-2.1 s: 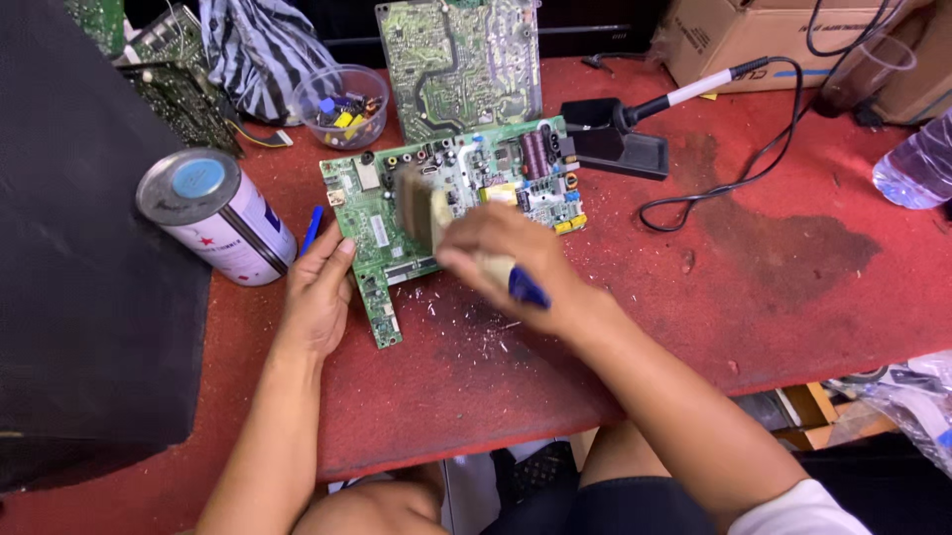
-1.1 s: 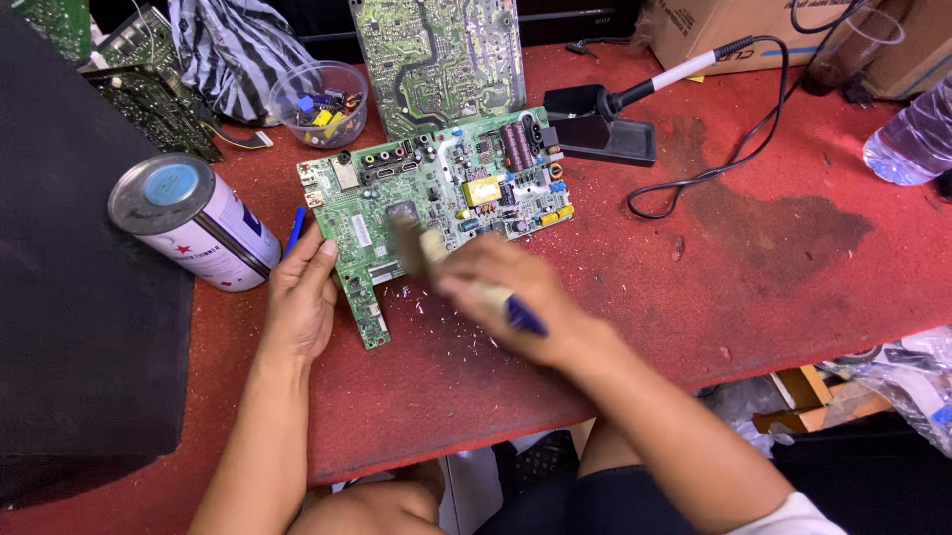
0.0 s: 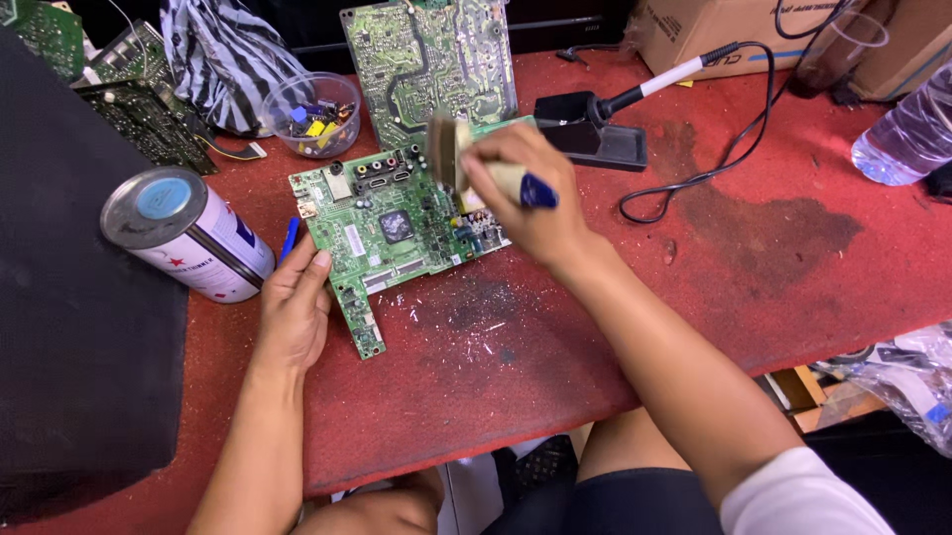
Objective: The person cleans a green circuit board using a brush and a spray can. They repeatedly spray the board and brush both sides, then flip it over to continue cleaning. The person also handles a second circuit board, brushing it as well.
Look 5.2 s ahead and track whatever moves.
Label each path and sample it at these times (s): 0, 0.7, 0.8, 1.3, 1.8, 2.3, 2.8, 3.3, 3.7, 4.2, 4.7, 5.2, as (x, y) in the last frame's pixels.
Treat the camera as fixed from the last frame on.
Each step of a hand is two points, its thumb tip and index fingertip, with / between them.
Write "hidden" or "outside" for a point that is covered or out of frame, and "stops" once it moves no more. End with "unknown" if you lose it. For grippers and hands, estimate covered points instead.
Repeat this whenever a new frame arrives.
paintbrush with blue-tipped handle: (489, 171) (507, 135) (519, 134) (530, 171) (532, 159) (539, 89) (547, 93) (535, 104) (536, 101) (450, 105) (392, 91) (403, 93)
right hand: (468, 164)/(468, 162) (482, 133)/(484, 133) (498, 130)/(504, 128) (512, 179)/(510, 172) (506, 163)/(505, 152) (523, 104)/(526, 76) (539, 113)/(533, 92) (528, 130)/(517, 110) (526, 123)/(520, 103) (434, 122)/(437, 102) (382, 108)/(380, 83) (387, 105)/(386, 94)

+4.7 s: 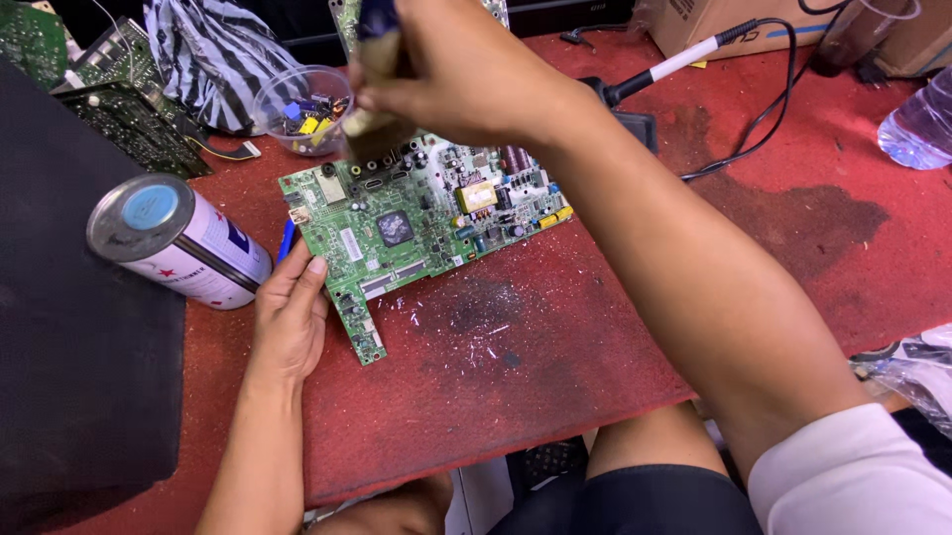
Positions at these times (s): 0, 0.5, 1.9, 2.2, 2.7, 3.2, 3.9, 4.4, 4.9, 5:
green circuit board with yellow transformer: (424, 207) (422, 207) (462, 245) stops
paintbrush with blue-tipped handle: (375, 86) (388, 88) (616, 242) (656, 213) (554, 203) (478, 244) (423, 231) (429, 231) (420, 232) (427, 212)
left hand: (325, 262)/(323, 225) (324, 262)/(323, 222) (351, 271)/(359, 244) (351, 271)/(358, 247) (349, 271)/(355, 245) (342, 269)/(354, 244) (295, 251)/(367, 248) (278, 250)/(369, 245) stops
right hand: (366, 105)/(361, 78) (371, 102)/(369, 90) (611, 221)/(609, 233) (651, 183)/(637, 200) (543, 177)/(543, 193) (464, 227)/(467, 233) (409, 204)/(412, 223) (415, 193)/(414, 219) (406, 193)/(407, 221) (418, 171)/(414, 199)

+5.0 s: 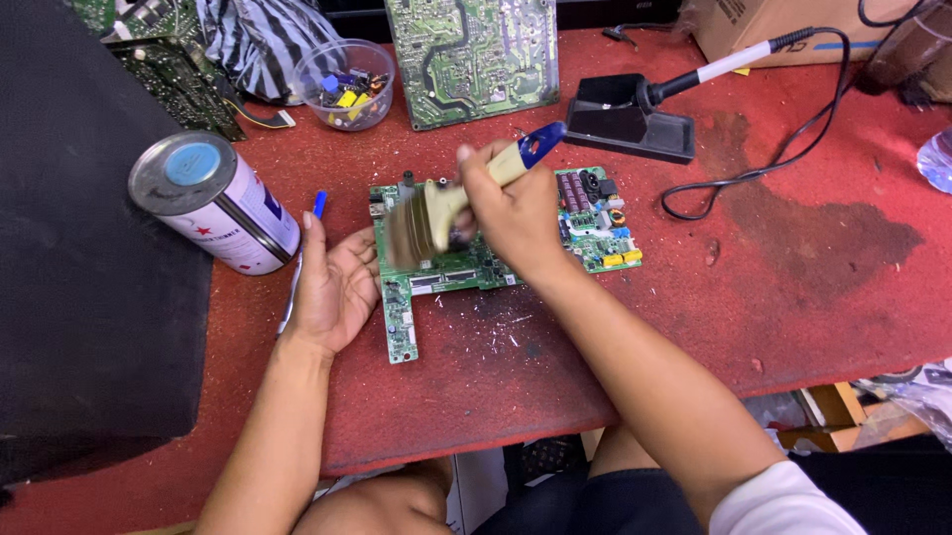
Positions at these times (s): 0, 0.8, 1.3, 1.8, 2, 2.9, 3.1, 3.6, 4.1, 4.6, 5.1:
green circuit board with yellow transformer: (500, 233) (503, 229) (499, 233) (500, 230) (499, 230) (497, 233) (497, 231) (496, 231) (497, 233) (494, 230) (510, 197)
paintbrush with blue-tipped handle: (469, 193) (454, 277) (449, 287) (448, 306) (441, 309) (445, 313) (435, 347) (462, 342) (443, 330) (442, 353) (527, 288)
left hand: (308, 216)/(399, 223) (306, 220)/(395, 232) (361, 234)/(387, 225) (387, 248)/(396, 228) (388, 246)/(395, 226) (388, 247)/(397, 226) (384, 246)/(395, 225) (387, 249)/(396, 225) (385, 248)/(395, 224) (381, 245)/(389, 220) (398, 218)/(404, 195)
right hand: (465, 150)/(457, 179) (439, 256)/(442, 275) (429, 267)/(439, 285) (423, 281)/(436, 304) (418, 284)/(436, 309) (423, 287)/(438, 310) (410, 345)/(426, 356) (430, 336)/(445, 347) (414, 334)/(423, 346) (415, 362)/(426, 368) (502, 283)/(508, 292)

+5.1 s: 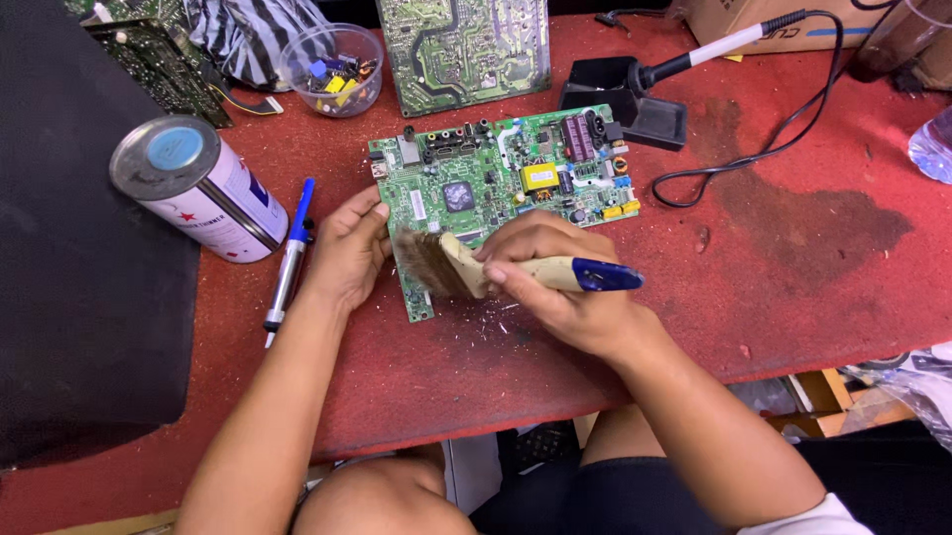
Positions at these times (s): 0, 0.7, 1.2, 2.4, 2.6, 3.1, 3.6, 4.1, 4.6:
paintbrush with blue-tipped handle: (513, 272) (455, 311) (484, 273) (483, 281) (481, 289) (473, 279) (509, 255) (518, 259) (526, 253)
white metal can with blue cap: (199, 189) (199, 189) (199, 189) (199, 189) (199, 189) (199, 189) (199, 189) (205, 182) (307, 247)
left hand: (388, 206)/(394, 184) (391, 214)/(395, 190) (392, 211)/(397, 186) (394, 212)/(397, 186) (394, 212)/(397, 185) (393, 214)/(397, 190) (297, 187)/(285, 209) (264, 198)/(147, 192) (326, 298)/(236, 217)
right hand: (488, 267)/(494, 277) (426, 333)/(436, 330) (456, 279)/(462, 283) (454, 269)/(465, 288) (456, 280)/(465, 297) (452, 269)/(460, 287) (503, 233)/(496, 252) (512, 235)/(502, 249) (517, 228)/(507, 241)

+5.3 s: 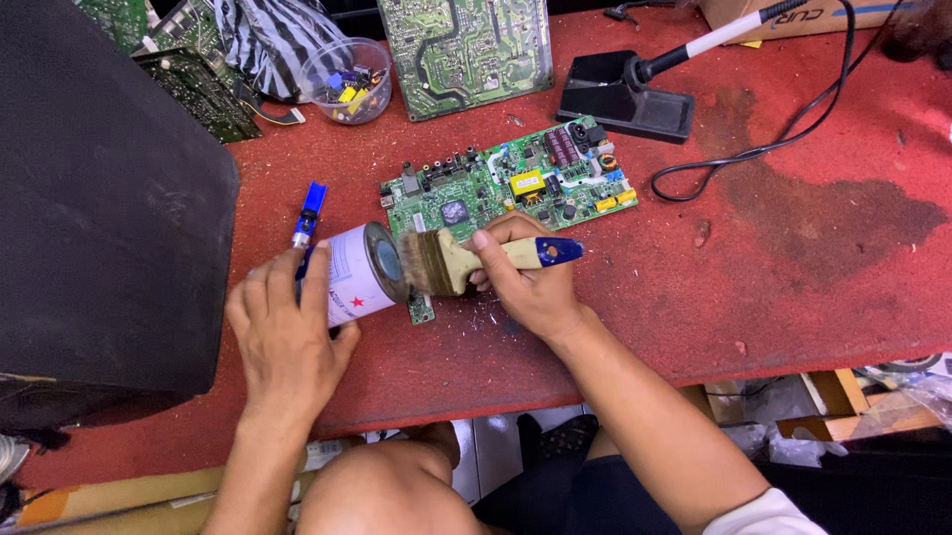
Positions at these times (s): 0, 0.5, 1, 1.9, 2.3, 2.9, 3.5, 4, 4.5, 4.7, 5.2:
paintbrush with blue-tipped handle: (488, 257) (471, 261) (419, 264) (451, 252) (416, 251) (435, 261) (438, 274) (406, 282) (396, 295) (393, 285) (409, 268)
white metal can with blue cap: (351, 273) (314, 241) (211, 173) (223, 187) stops
left hand: (343, 320)/(323, 248) (336, 299)/(269, 212) (261, 191)/(168, 178) (375, 217)/(375, 216) (389, 213)/(386, 215) (391, 203)/(385, 204) (401, 212)/(390, 197) stops
right hand: (479, 235)/(480, 252) (459, 235)/(465, 255) (381, 249)/(403, 255) (429, 231)/(443, 245) (388, 220)/(408, 237) (400, 242)/(418, 251) (411, 261)/(425, 268) (377, 277)/(396, 290) (369, 289)/(388, 299) (371, 289)/(391, 295) (376, 256)/(398, 270)

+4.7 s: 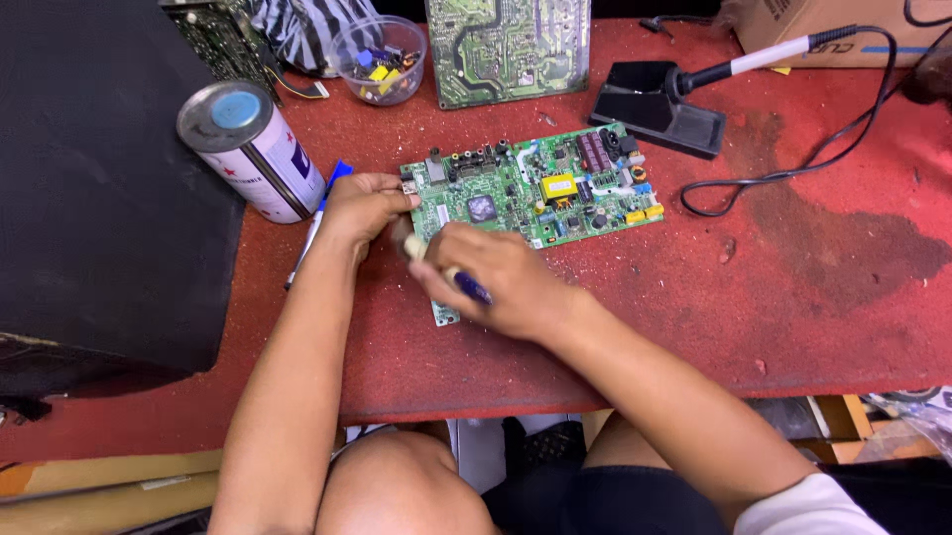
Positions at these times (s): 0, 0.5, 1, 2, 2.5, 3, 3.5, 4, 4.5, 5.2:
paintbrush with blue-tipped handle: (437, 267) (458, 252) (464, 280) (461, 280) (458, 282) (453, 244) (449, 233) (483, 206) (541, 182) (660, 162)
right hand: (416, 270)/(433, 278) (428, 235)/(445, 252) (436, 273)/(450, 289) (427, 282)/(439, 291) (425, 279)/(435, 291) (423, 229)/(435, 247) (422, 210)/(430, 233) (457, 192)/(469, 200) (523, 156)/(530, 169) (665, 127)/(650, 146)

